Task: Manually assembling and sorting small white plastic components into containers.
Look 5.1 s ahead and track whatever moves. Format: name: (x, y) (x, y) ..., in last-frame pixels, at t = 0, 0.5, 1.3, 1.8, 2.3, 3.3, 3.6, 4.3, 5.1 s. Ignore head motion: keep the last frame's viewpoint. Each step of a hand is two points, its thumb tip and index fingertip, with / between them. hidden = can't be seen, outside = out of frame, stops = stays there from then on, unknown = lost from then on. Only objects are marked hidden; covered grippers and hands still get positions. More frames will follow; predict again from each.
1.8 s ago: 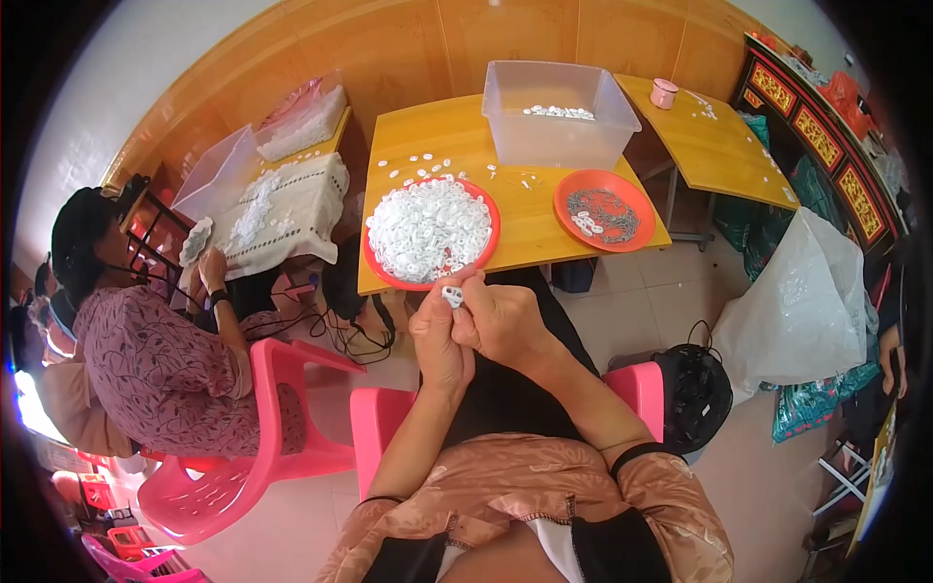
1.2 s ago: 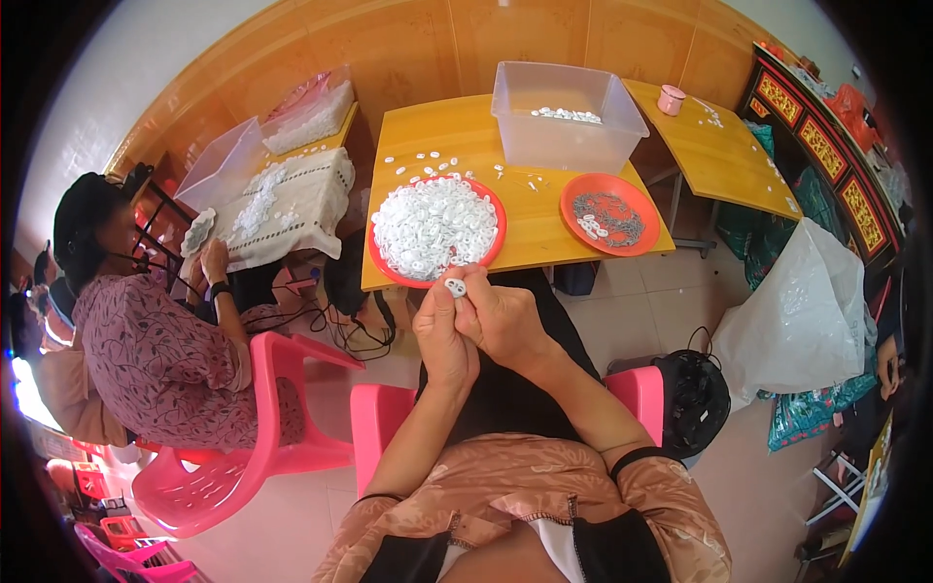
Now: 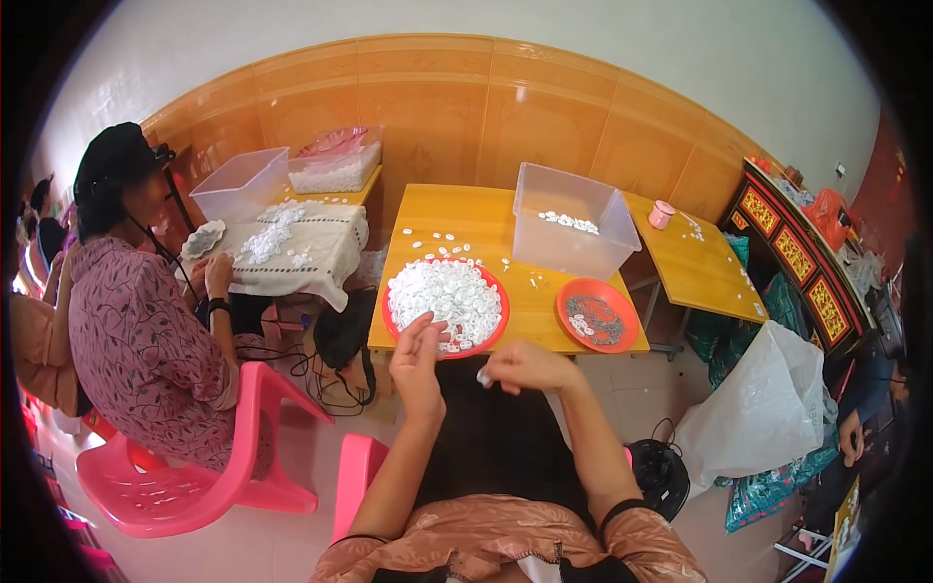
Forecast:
white oval plastic piece: hidden hidden hidden hidden (443, 337) (470, 348) (472, 348) (479, 351) (481, 353)
left hand: (435, 330)/(437, 316) (372, 317)/(377, 309) (370, 317)/(375, 307) (391, 316)/(398, 310) (438, 334)/(445, 332) (472, 351)/(473, 340) (474, 351)/(476, 340) (479, 354)/(481, 340) (482, 356)/(485, 343)
right hand: (490, 361)/(489, 375) (522, 303)/(523, 313) (458, 343)/(469, 334) (457, 342)/(466, 341) (455, 336)/(461, 337) (541, 337)/(545, 336) (538, 332)/(540, 334) (505, 356)/(508, 350) (501, 357)/(505, 353)

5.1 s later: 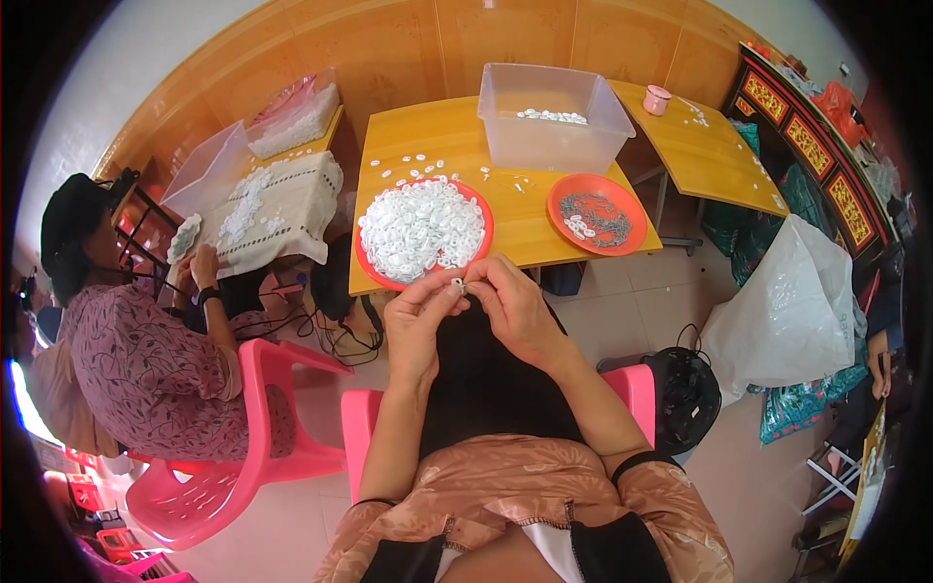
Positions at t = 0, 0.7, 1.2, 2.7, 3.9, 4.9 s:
white oval plastic piece: (456, 284) (459, 287) (459, 286) (465, 287) (469, 286) (335, 266)
left hand: (458, 288)/(460, 271) (462, 291)/(460, 271) (459, 290)/(461, 274) (466, 295)/(465, 276) (467, 293)/(466, 275) (333, 270)/(330, 257)
right hand: (478, 285)/(482, 280) (483, 285)/(484, 279) (482, 285)/(481, 285) (485, 284)/(489, 286) (485, 290)/(481, 284) (440, 251)/(436, 246)

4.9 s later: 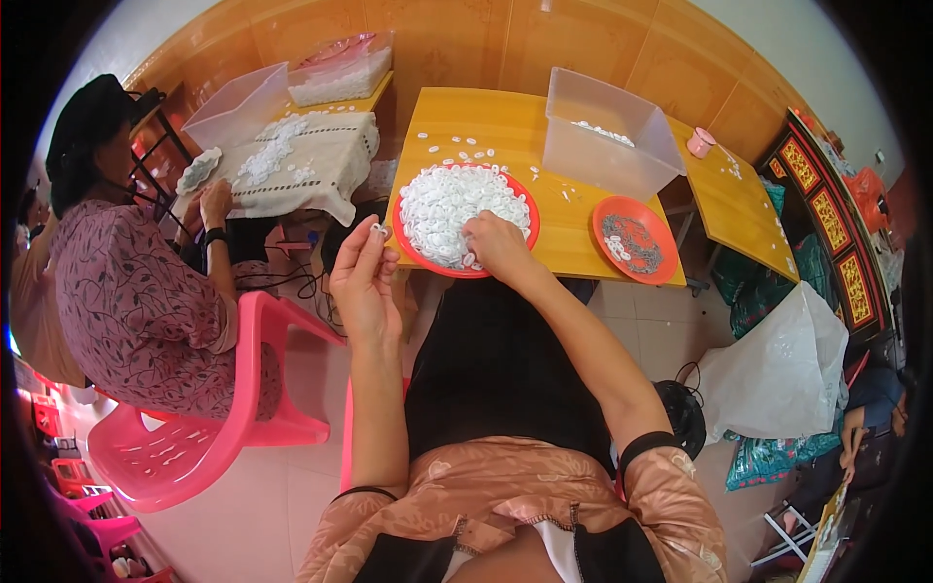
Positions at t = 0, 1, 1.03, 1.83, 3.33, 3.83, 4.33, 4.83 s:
white oval plastic piece: (379, 230) (466, 263) (468, 263) (470, 272) (481, 275) (484, 288) (473, 277) (474, 272)
white plastic cover piece: (469, 259) (502, 271) (504, 271) (515, 268) (522, 272) hidden hidden hidden
left hand: (377, 235)/(374, 220) (480, 267)/(487, 249) (483, 269)/(490, 251) (497, 278)/(497, 262) (507, 283)/(505, 265) (519, 299)/(527, 269) (514, 286)/(522, 264) (500, 277)/(514, 258)
right hand: (477, 239)/(472, 233) (518, 284)/(507, 265) (520, 282)/(509, 264) (532, 271)/(517, 255) (539, 279)/(530, 260) (537, 288)/(554, 282) (536, 276)/(539, 278) (522, 286)/(512, 297)

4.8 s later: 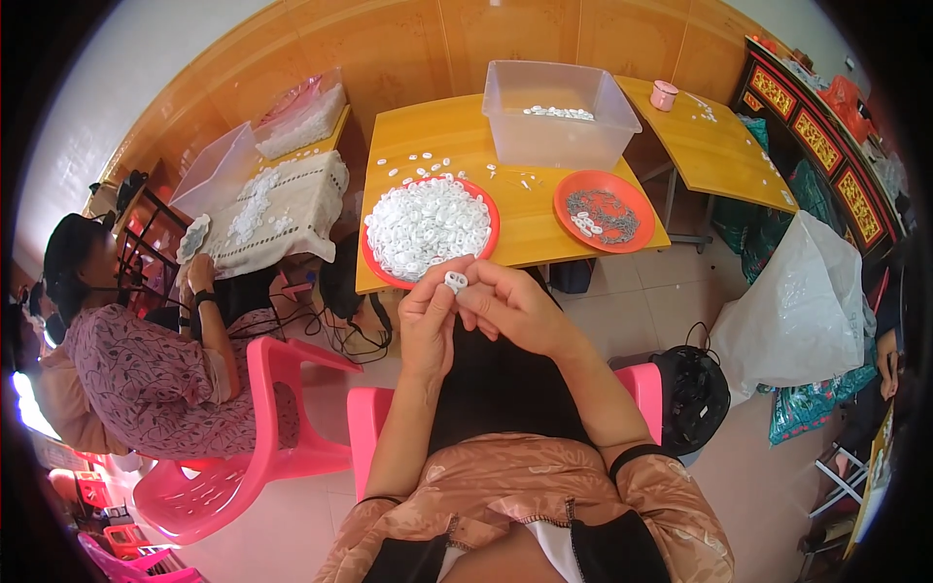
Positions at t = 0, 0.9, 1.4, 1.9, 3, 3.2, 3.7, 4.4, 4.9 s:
white oval plastic piece: (455, 281) (461, 282) (470, 290) (532, 85) (518, 113) stops
left hand: (450, 285)/(466, 263) (444, 287)/(463, 266) (429, 277)/(445, 259) (414, 271)/(423, 258) (403, 164)/(401, 158) (413, 168)/(413, 160) (434, 164)/(433, 163) (460, 185)/(460, 178) (486, 200)/(484, 192)
right hand: (469, 291)/(466, 303) (459, 300)/(469, 279) (464, 299)/(471, 300) (531, 102)/(542, 111) (482, 387)/(492, 383) (488, 381)/(499, 376) (507, 376)/(506, 372) stops

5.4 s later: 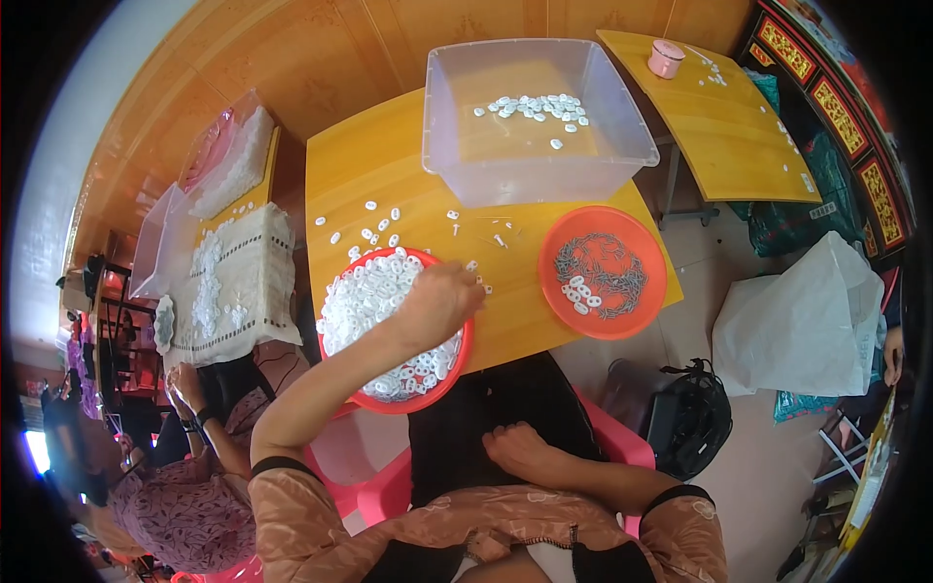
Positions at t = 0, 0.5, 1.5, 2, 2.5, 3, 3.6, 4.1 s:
left hand: (477, 306)/(475, 301) (445, 338)/(458, 328) (502, 325)/(477, 271) (361, 254)/(368, 243) (389, 250)/(404, 235) (463, 287)/(482, 269) (345, 258)/(340, 246) (343, 220)/(334, 216)

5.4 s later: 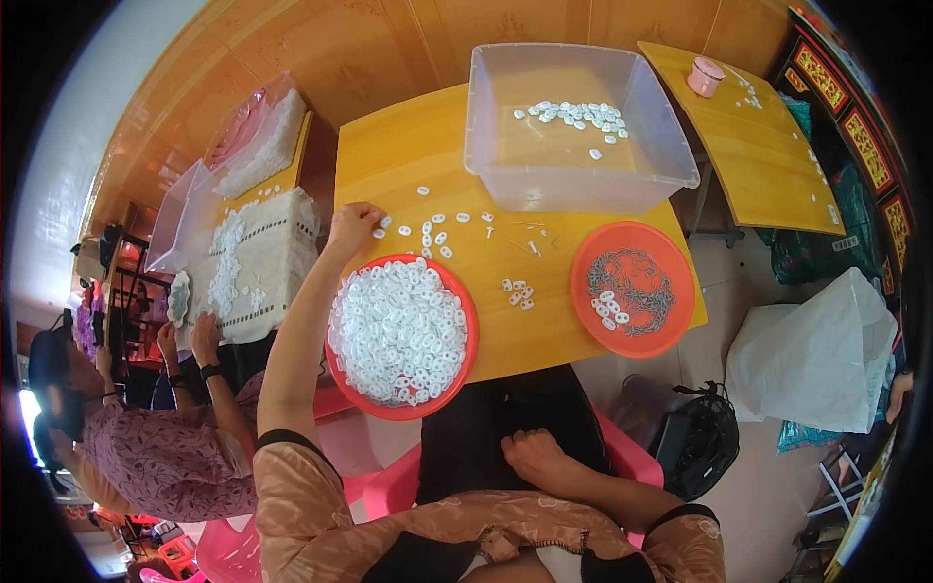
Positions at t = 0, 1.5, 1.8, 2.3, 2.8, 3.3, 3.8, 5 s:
white oval plastic piece: (487, 217) (487, 217) (487, 217) (487, 217) (488, 211) (489, 210) (508, 280) hidden
left hand: (378, 212)/(384, 214) (482, 223)/(471, 224) (503, 233)/(502, 232) (482, 228)/(486, 215) (488, 212)/(486, 209) (486, 214)/(482, 212) (506, 274)/(501, 270) (450, 211)/(437, 210)

